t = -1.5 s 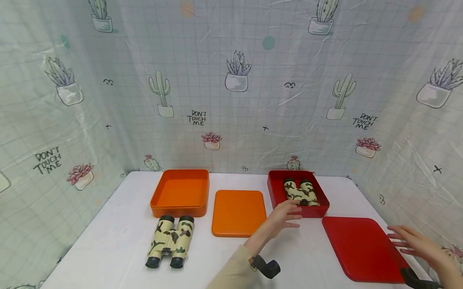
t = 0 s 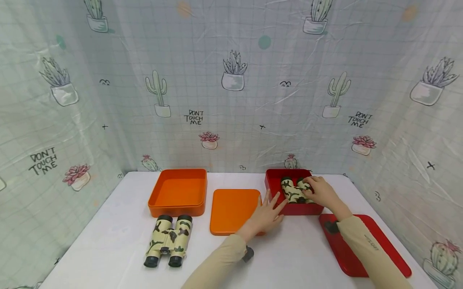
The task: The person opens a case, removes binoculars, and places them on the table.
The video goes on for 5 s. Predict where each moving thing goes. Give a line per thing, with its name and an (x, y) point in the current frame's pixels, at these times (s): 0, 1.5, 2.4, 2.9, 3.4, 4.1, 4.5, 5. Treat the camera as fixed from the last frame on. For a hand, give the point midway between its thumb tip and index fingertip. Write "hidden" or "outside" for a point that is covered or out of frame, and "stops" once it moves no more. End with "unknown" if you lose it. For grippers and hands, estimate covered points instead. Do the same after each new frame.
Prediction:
camouflage binoculars: (297, 190) (297, 190) (299, 187) (298, 188) (301, 181) (308, 184) (312, 197) (312, 215)
right hand: (303, 188) (284, 194) (286, 196) (287, 196) (287, 190) (293, 192) (296, 203) (298, 222)

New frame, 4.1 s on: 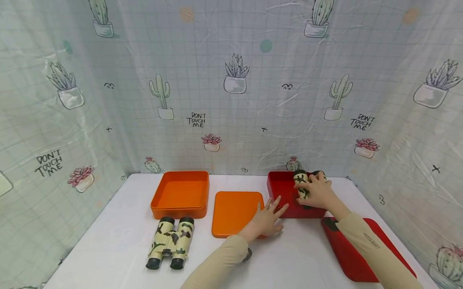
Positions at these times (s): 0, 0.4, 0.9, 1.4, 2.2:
camouflage binoculars: (310, 186) (314, 199) (315, 217) (313, 232) hidden
right hand: (295, 194) (298, 206) (300, 224) (298, 239) unknown

